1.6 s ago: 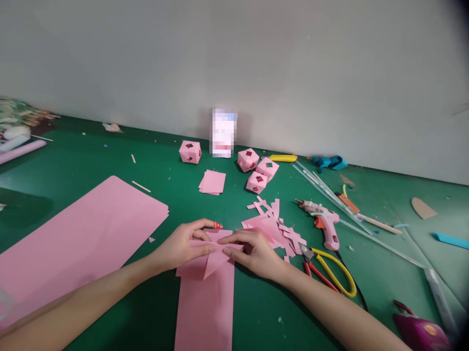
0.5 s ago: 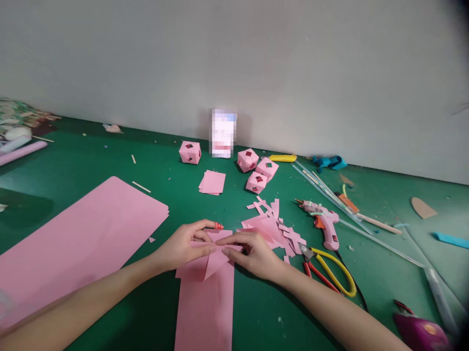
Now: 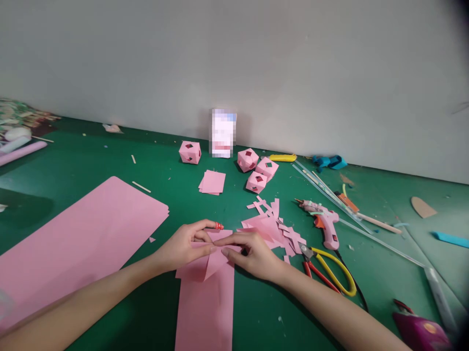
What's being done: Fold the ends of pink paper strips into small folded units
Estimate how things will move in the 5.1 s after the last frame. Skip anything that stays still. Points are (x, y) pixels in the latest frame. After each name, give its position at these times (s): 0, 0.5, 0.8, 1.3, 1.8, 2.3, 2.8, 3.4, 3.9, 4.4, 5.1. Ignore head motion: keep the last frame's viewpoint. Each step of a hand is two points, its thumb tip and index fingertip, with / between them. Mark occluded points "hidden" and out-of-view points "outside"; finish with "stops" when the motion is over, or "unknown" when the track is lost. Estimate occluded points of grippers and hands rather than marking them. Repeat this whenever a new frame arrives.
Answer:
small folded pink paper strip: (203, 261) (203, 262) (203, 262) (203, 264) (205, 261) (205, 258) (206, 253) (207, 252) (206, 253) (208, 252) (210, 249)
left hand: (217, 246)/(221, 228) (219, 248)/(220, 228) (219, 248)/(220, 229) (219, 252)/(223, 233) (217, 244)/(220, 229) (216, 242)/(217, 227) (216, 237)/(214, 225) (216, 235)/(214, 223) (216, 235)/(213, 224) (217, 234)/(213, 224) (216, 229)/(211, 221)
right hand: (225, 251)/(212, 244) (225, 252)/(212, 244) (223, 252)/(213, 246) (223, 250)/(223, 257) (223, 243)/(226, 251) (224, 240)/(231, 250) (229, 230)/(234, 244) (227, 235)/(234, 249) (224, 238)/(233, 253) (219, 247)/(232, 258) (215, 252)/(226, 262)

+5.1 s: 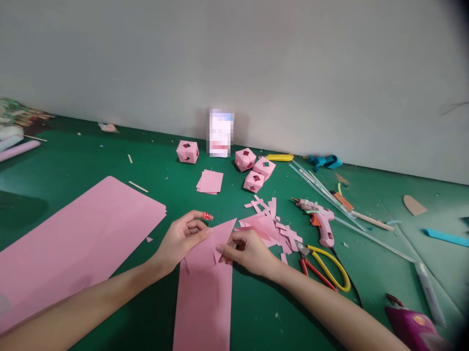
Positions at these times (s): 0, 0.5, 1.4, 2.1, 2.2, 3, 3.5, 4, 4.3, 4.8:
small folded pink paper strip: (208, 248) (208, 248) (210, 259) (211, 260) (212, 260) (215, 262) (217, 262) (216, 257) (214, 257) (209, 260)
left hand: (214, 227)/(209, 220) (214, 227)/(208, 220) (217, 230)/(211, 218) (209, 221)/(207, 208) (208, 220)/(206, 205) (206, 215)/(204, 201) (205, 215)/(205, 201) (206, 216)/(206, 203) (215, 230)/(211, 207) (215, 234)/(213, 213)
right hand: (213, 251)/(224, 260) (215, 248)/(227, 257) (217, 246)/(225, 258) (219, 246)/(229, 258) (219, 247)/(230, 259) (225, 251)/(233, 261) (226, 249)/(235, 261) (228, 244)/(236, 257) (227, 244)/(235, 258) (221, 248)/(225, 256)

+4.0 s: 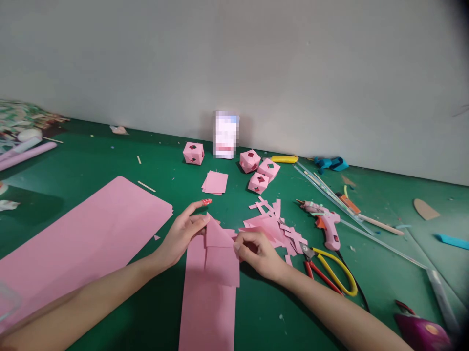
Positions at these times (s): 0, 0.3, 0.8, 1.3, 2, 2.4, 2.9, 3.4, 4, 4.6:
small folded pink paper strip: (221, 256) (219, 256) (213, 260) (212, 254) (215, 247) (215, 247) (214, 249) (210, 253) (207, 259) (208, 261)
left hand: (211, 216)/(210, 203) (219, 231)/(215, 207) (219, 234)/(217, 213) (223, 236)/(218, 211) (219, 234)/(214, 208) (220, 236)/(216, 211) (219, 232)/(214, 211) (223, 237)/(215, 206) (224, 241)/(222, 209) (222, 232)/(217, 206)
right hand: (232, 244)/(240, 257) (231, 244)/(239, 258) (225, 248)/(229, 257) (223, 239)/(231, 250) (226, 234)/(235, 248) (226, 234)/(235, 248) (225, 235)/(236, 248) (221, 249)/(233, 259) (222, 251)/(229, 261) (223, 252)/(229, 261)

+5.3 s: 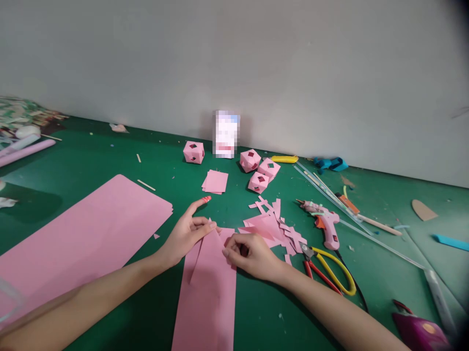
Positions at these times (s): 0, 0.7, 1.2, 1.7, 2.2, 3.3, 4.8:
small folded pink paper strip: (210, 261) (214, 261) (216, 253) (213, 247) (213, 243) (217, 240) (212, 245)
left hand: (217, 220)/(209, 199) (214, 218)/(207, 198) (222, 231)/(216, 204) (220, 226)/(211, 204) (218, 224)/(211, 203) (219, 241)/(218, 217) (221, 233)/(216, 216)
right hand: (224, 252)/(229, 259) (230, 258)/(234, 261) (227, 238)/(235, 248) (227, 239)/(235, 247) (224, 245)/(222, 235) (231, 234)/(229, 238) (224, 243)/(228, 244)

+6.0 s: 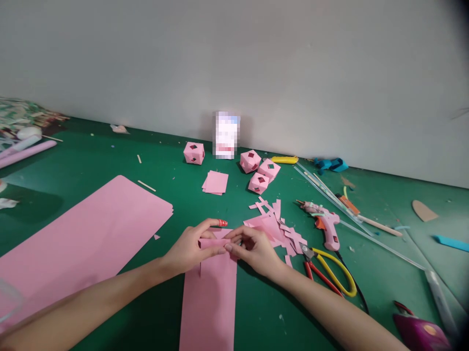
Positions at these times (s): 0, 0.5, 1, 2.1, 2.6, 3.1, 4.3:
small folded pink paper strip: (213, 253) (215, 251) (215, 251) (210, 245) (210, 240) (211, 240) (211, 245)
left hand: (228, 249)/(226, 226) (227, 248)/(225, 226) (227, 248)/(226, 226) (219, 231)/(212, 216) (215, 226)/(207, 215) (216, 226)/(208, 215) (217, 234)/(210, 219)
right hand: (223, 248)/(225, 240) (225, 245)/(226, 237) (223, 249)/(227, 245) (222, 253)/(227, 257) (221, 257)/(226, 258) (227, 249)/(226, 263) (223, 255)/(230, 262)

